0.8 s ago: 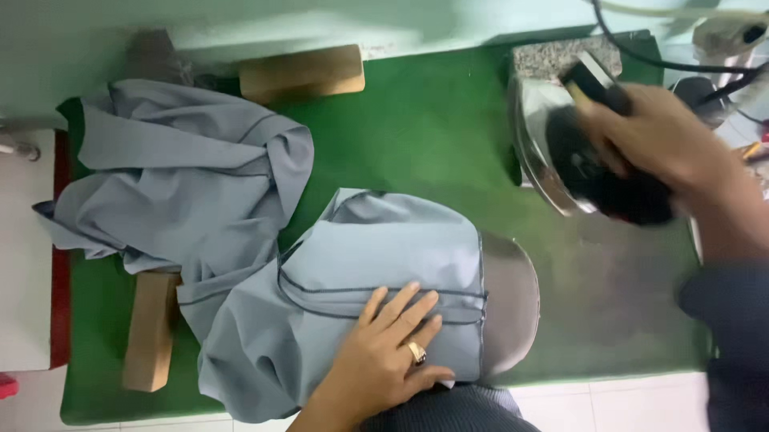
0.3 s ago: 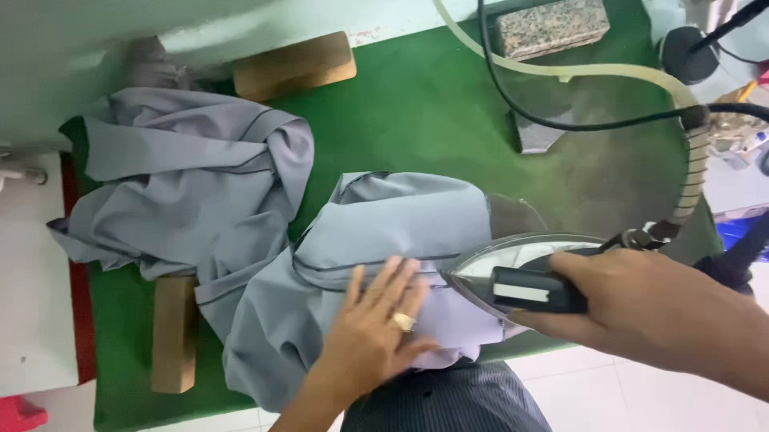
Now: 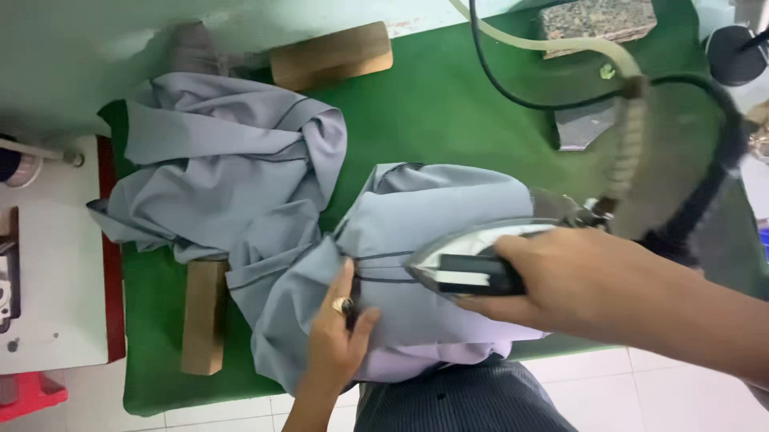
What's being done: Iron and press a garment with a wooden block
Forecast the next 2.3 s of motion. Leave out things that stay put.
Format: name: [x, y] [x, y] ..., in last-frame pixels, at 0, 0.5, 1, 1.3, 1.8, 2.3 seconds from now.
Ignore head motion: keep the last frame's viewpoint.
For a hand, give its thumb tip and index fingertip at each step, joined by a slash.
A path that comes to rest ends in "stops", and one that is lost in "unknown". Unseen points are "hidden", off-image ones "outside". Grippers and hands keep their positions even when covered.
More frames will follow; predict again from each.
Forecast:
steam iron with black handle: [505, 260] [368, 268] [477, 258] [508, 262] [550, 268] [564, 267]
left hand: [377, 313]/[352, 268] [483, 405]/[473, 393] [519, 382]/[539, 350] [525, 385]/[542, 356] [535, 387]/[541, 364] [534, 390]/[540, 363]
right hand: [466, 309]/[530, 293] [286, 334]/[347, 294] [406, 317]/[471, 281] [464, 315]/[524, 278] [513, 299]/[571, 282] [540, 274]/[590, 275]

